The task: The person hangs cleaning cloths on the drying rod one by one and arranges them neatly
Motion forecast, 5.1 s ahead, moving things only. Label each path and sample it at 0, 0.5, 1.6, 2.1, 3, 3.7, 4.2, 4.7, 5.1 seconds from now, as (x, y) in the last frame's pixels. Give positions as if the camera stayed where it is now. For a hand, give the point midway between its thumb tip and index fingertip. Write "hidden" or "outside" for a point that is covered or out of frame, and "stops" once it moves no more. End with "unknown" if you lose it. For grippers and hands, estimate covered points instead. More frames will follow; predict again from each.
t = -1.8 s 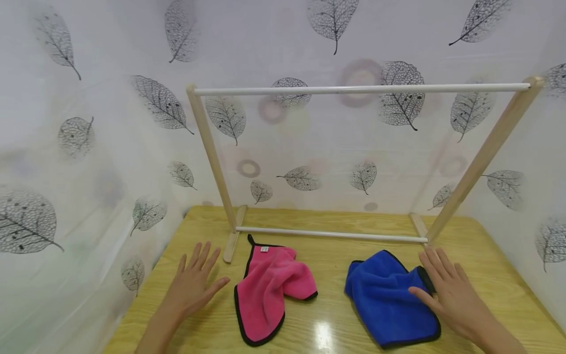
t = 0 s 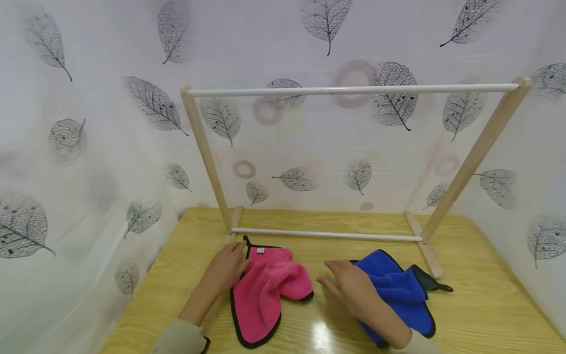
pink cleaning cloth: (267, 290) (267, 290) (267, 291) (267, 287) (261, 288) (262, 297) (260, 300) (263, 299) (266, 304)
left hand: (248, 252) (252, 247) (254, 254) (251, 245) (235, 241) (229, 250) stops
right hand: (321, 272) (311, 284) (307, 293) (309, 286) (309, 293) (306, 293) (300, 296) (310, 289) (313, 295)

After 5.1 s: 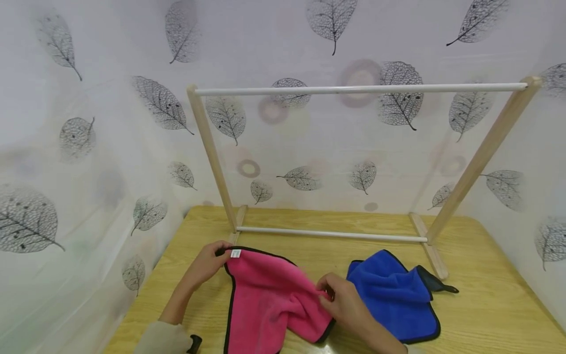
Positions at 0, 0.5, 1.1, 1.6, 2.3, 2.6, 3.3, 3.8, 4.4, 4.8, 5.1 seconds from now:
pink cleaning cloth: (270, 302) (272, 306) (272, 307) (273, 305) (281, 288) (285, 272) (294, 226) (290, 220) (288, 212) (287, 203) (286, 195)
left hand: (233, 250) (236, 255) (235, 256) (231, 258) (224, 244) (220, 230) (219, 191) (214, 178) (213, 171) (211, 163) (208, 151)
right hand: (317, 294) (311, 299) (322, 288) (323, 283) (342, 251) (350, 234) (363, 199) (360, 188) (357, 178) (355, 170) (354, 161)

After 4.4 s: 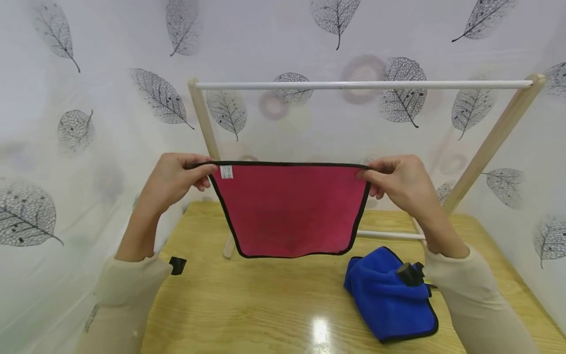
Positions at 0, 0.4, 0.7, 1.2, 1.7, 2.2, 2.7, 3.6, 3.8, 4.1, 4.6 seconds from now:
pink cleaning cloth: (290, 208) (289, 200) (288, 192) (286, 174) (286, 148) (281, 130) (277, 113) stops
left hand: (215, 167) (212, 159) (209, 147) (205, 120) (204, 91) (201, 69) (197, 55) (198, 51) (200, 54) (201, 58) (204, 61)
right hand: (359, 175) (358, 167) (358, 158) (359, 137) (359, 111) (355, 86) (349, 72) (346, 57) stops

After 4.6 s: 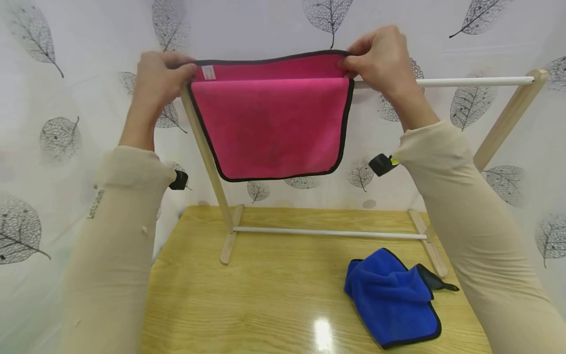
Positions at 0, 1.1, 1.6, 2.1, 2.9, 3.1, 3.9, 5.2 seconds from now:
pink cleaning cloth: (272, 112) (273, 125) (272, 125) (272, 124) (270, 122) (270, 122) (270, 120) (269, 117)
left hand: (194, 63) (202, 82) (197, 80) (197, 80) (196, 85) (195, 83) (198, 86) (193, 84)
right hand: (340, 59) (332, 77) (333, 84) (335, 82) (341, 82) (343, 82) (340, 86) (340, 86)

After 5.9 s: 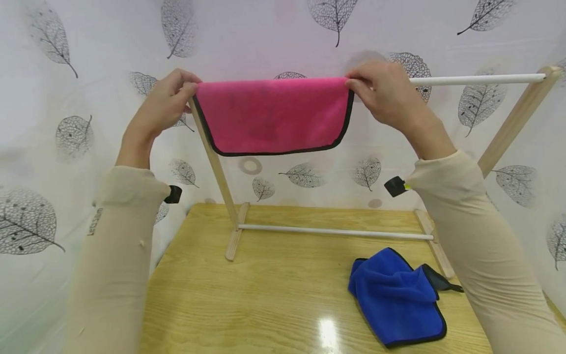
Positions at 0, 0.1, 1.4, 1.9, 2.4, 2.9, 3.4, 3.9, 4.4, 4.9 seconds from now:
left hand: (199, 84) (198, 84) (199, 83) (192, 75) (169, 72) (180, 98) (200, 136) (221, 165) (234, 182) (248, 200)
right hand: (345, 83) (345, 81) (345, 86) (351, 70) (402, 54) (426, 84) (427, 130) (423, 167) (418, 192) (416, 213)

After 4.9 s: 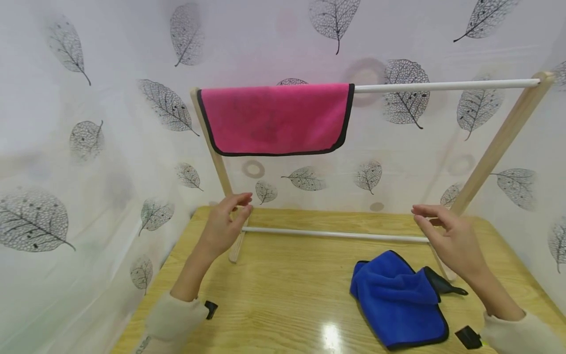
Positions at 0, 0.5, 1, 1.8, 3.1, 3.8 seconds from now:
left hand: (251, 202) (271, 218) (292, 228) (328, 245) (357, 260) (361, 266)
right hand: (416, 215) (413, 234) (413, 248) (420, 261) (419, 273) (419, 274)

